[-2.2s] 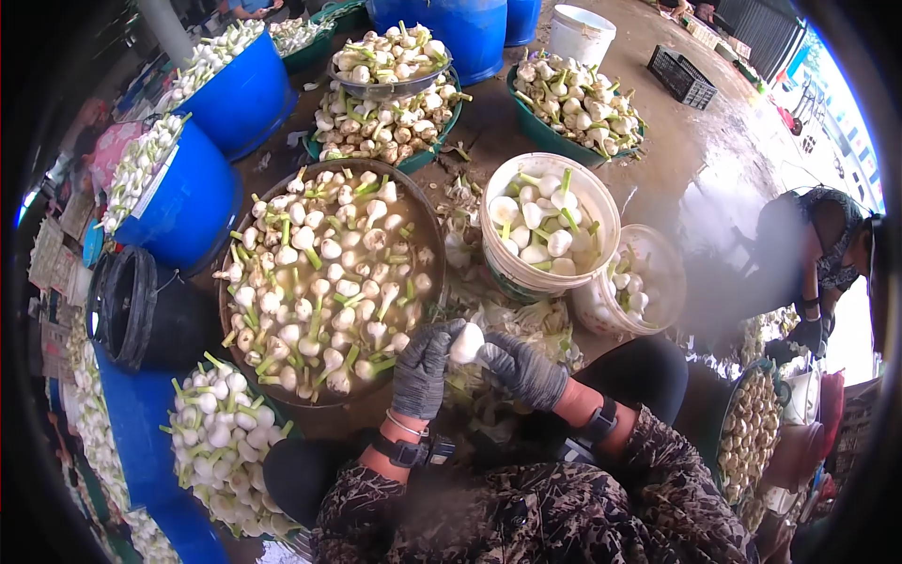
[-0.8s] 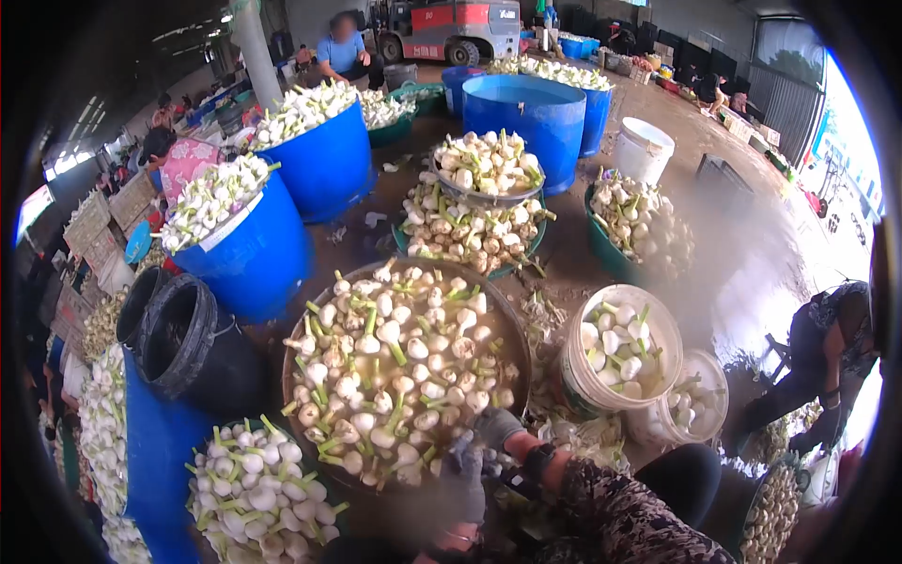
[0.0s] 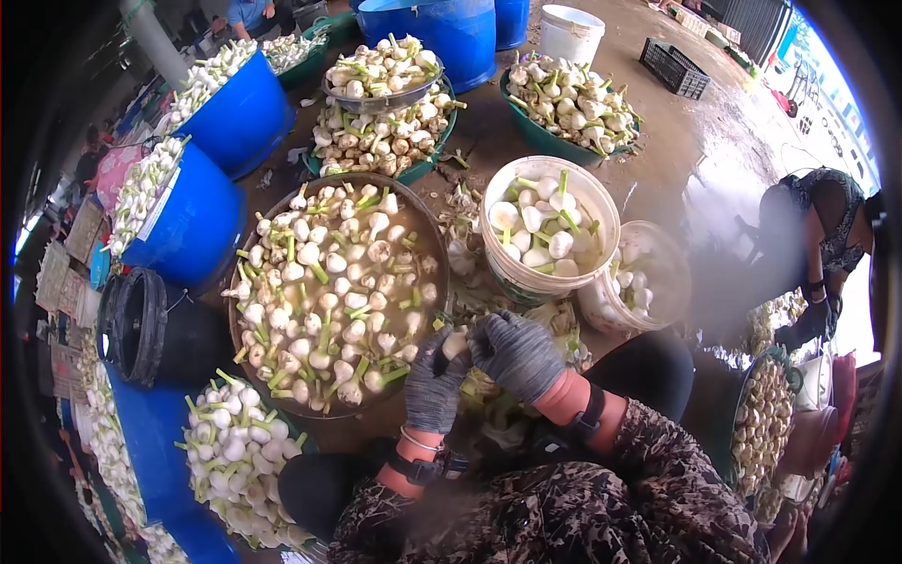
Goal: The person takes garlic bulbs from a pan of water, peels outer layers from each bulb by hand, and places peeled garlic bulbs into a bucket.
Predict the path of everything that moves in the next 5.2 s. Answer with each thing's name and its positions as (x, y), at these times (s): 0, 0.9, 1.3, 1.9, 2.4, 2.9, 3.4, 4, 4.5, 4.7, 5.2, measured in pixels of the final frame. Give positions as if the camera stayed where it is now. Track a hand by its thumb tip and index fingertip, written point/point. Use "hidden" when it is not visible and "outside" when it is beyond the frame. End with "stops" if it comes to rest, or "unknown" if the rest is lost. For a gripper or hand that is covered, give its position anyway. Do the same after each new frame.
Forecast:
small garlic bulb with green stem: (454, 344) (453, 366) (464, 362) (472, 327) hidden hidden hidden hidden (464, 350) (477, 326) (476, 358)
small garlic bulb with green stem: hidden hidden hidden hidden hidden hidden hidden (416, 343) (428, 346) (433, 347) (442, 343)
left hand: (467, 354)/(449, 330) (459, 372)/(461, 337) (474, 373)/(466, 333) (439, 350)/(448, 340) (397, 353)/(401, 341) (378, 315)/(374, 304) (403, 326)/(388, 310) (416, 348)/(407, 323) (436, 357)/(425, 335) (434, 353)/(424, 331) (448, 350)/(443, 321)
right hand: (474, 339)/(482, 333) (474, 361)/(475, 348) (480, 343)/(486, 334) (459, 384)/(451, 365) (480, 316)/(484, 315) (441, 335)/(443, 327) (451, 333)/(448, 318) (484, 352)/(497, 327) (450, 347)/(454, 333) (455, 338)/(461, 325) (468, 355)/(459, 328)

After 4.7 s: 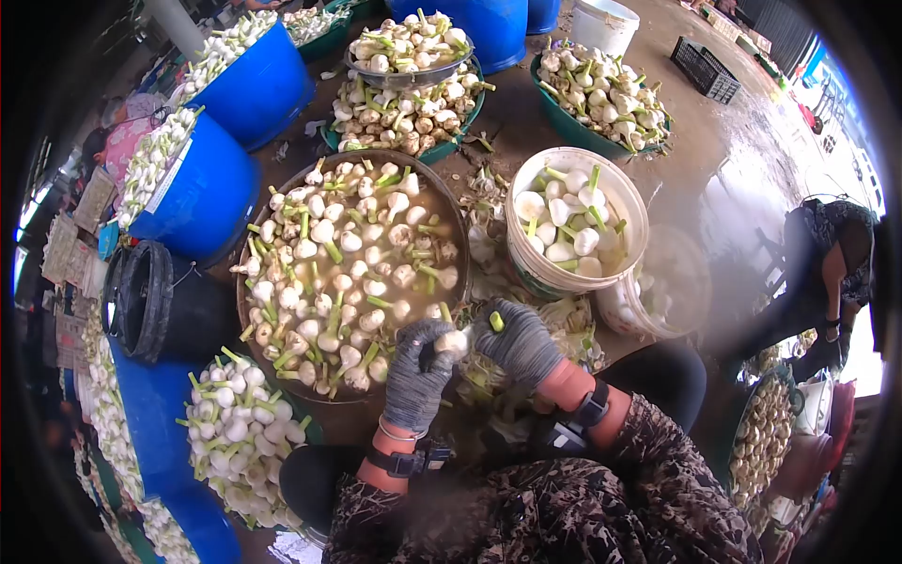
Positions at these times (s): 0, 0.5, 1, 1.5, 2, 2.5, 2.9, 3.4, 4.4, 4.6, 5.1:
small garlic bulb with green stem: (498, 324) (496, 359) (498, 350) (500, 351) (517, 341) hidden hidden hidden hidden hidden hidden
small garlic bulb with green stem: (451, 344) (462, 341) (470, 362) (466, 364) (503, 337) hidden hidden hidden hidden hidden hidden
large garlic bulb with green stem: hidden hidden hidden hidden hidden hidden hidden (458, 333) (464, 352) (462, 354) (481, 371)
left hand: (452, 350)/(443, 327) (467, 349)/(463, 316) (477, 369)/(470, 336) (473, 373)/(467, 341) (487, 346)/(483, 325) (446, 344)/(437, 323) (425, 341)/(417, 320) (455, 343)/(446, 319) (477, 359)/(475, 330) (462, 368)/(465, 330) (502, 387)/(489, 333)
right hand: (474, 335)/(482, 322) (488, 356)/(481, 327) (485, 352)/(496, 334) (480, 366)/(487, 359) (497, 356)/(502, 339) (492, 270)/(500, 253) (429, 276)/(440, 259) (475, 304)/(478, 297) (493, 341)/(498, 330) (537, 307)/(541, 294) (496, 358)/(501, 350)

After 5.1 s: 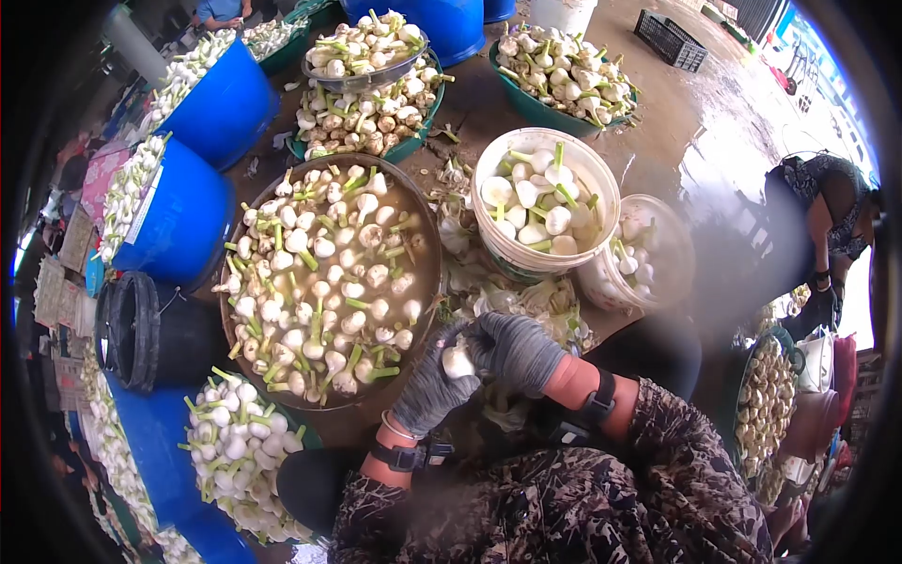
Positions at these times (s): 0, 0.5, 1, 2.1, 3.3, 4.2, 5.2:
large garlic bulb with green stem: (458, 361) (453, 351) (435, 337) (438, 341) (494, 346) hidden hidden
large garlic bulb with green stem: (403, 283) (403, 283) (403, 283) (403, 283) (403, 283) hidden (447, 330)
left hand: (480, 376)/(462, 322) (474, 367)/(459, 325) (444, 347)/(430, 313) (423, 352)/(440, 321) (479, 340)/(480, 329) (381, 341)/(391, 336) (457, 340)/(436, 319)
right hand: (472, 347)/(476, 338) (467, 344)/(473, 334) (479, 323)/(483, 321) (505, 343)/(506, 330) (484, 346)/(477, 340) (387, 300)/(396, 273) (474, 324)/(484, 320)

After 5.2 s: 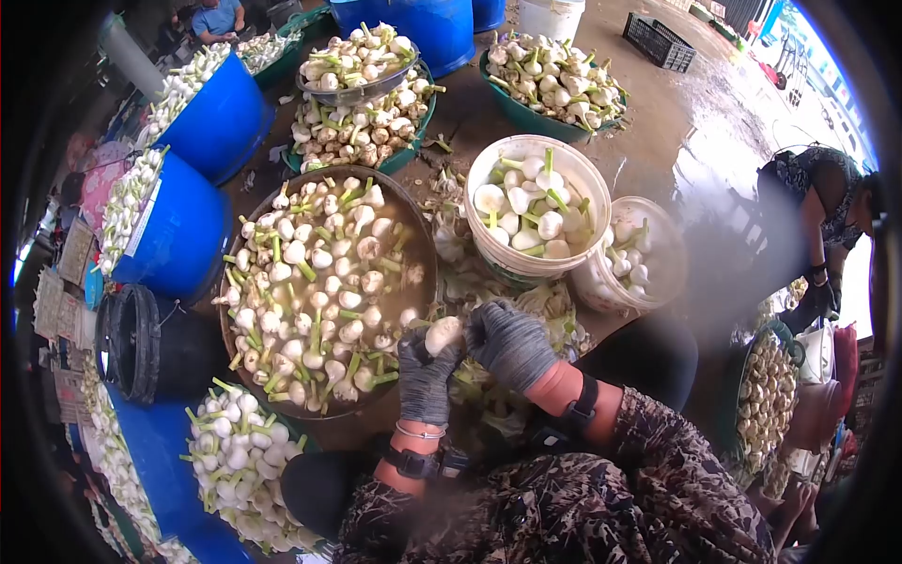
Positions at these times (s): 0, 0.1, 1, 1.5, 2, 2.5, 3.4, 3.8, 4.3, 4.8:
large garlic bulb with green stem: (444, 336) (441, 337) (451, 351) (447, 355) (447, 352) (426, 340) (541, 172) stops
brown-streaked garlic bulb: (409, 317) (409, 317) (409, 317) (409, 317) (409, 317) (409, 317) (392, 311) (432, 323) (441, 330) (440, 333)
left hand: (454, 345)/(432, 325) (448, 348)/(431, 327) (460, 365)/(451, 329) (460, 364)/(455, 335) (442, 354)/(443, 331) (443, 339)/(446, 325) (375, 340)/(378, 332) (433, 333)/(435, 316) (447, 340)/(430, 317) (441, 347)/(431, 319)
right hand: (469, 328)/(480, 324) (467, 329)/(477, 323) (465, 329)/(472, 323) (464, 354)/(472, 337) (465, 354)/(464, 349) (455, 350)/(451, 326) (407, 328)/(396, 294) (457, 337)/(454, 300) (468, 317)/(476, 314) (460, 326)/(468, 320)

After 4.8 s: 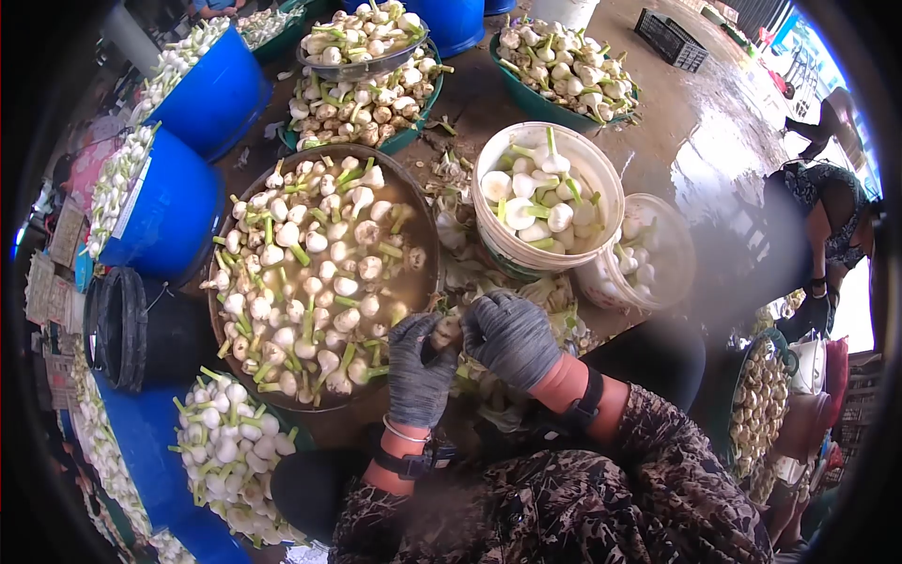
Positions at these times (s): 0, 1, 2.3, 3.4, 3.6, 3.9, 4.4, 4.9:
brown-streaked garlic bulb: (447, 331) (439, 342) (444, 345) (520, 213) stops
small garlic bulb with green stem: hidden hidden hidden hidden hidden (397, 301) (435, 340) (439, 351)
left hand: (445, 345)/(436, 315) (441, 354)/(439, 313) (443, 357)/(450, 319) (375, 341)/(377, 323) (358, 344)/(362, 329) (369, 346)/(366, 333) (443, 345)/(432, 327) (451, 358)/(435, 338)
right hand: (468, 324)/(477, 318) (481, 327)/(476, 308) (478, 320)/(470, 325) (460, 265)/(448, 259) (384, 299)/(390, 281) (401, 272)/(410, 282) (466, 322)/(470, 316) (464, 346)/(476, 345)

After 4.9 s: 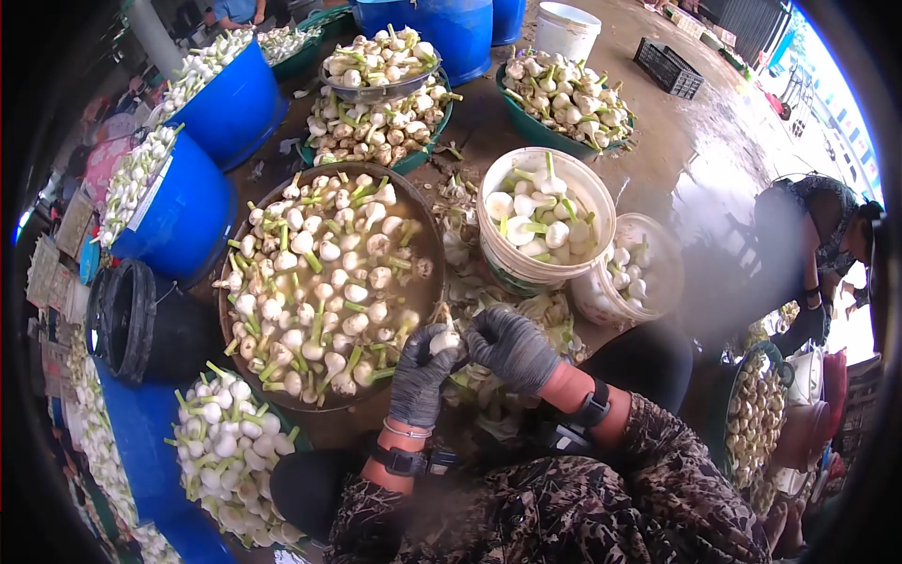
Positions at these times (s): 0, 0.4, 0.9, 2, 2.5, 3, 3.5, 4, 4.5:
small garlic bulb with green stem: (445, 343) (448, 344) (448, 350) (464, 349) (480, 329) (479, 339) (458, 320) hidden hidden
left hand: (456, 350)/(442, 332) (459, 352)/(443, 332) (461, 358)/(451, 325) (479, 370)/(467, 329) (482, 352)/(470, 319) (483, 352)/(476, 324) (458, 326)/(458, 305) (468, 356)/(463, 327) (394, 344)/(394, 328)
right hand: (469, 338)/(479, 338) (471, 344)/(481, 336) (489, 337)/(481, 315) (475, 354)/(485, 340) (487, 323)/(494, 326) (498, 318)/(496, 324) (499, 346)/(484, 352) (577, 248)/(540, 252) (388, 329)/(401, 311)

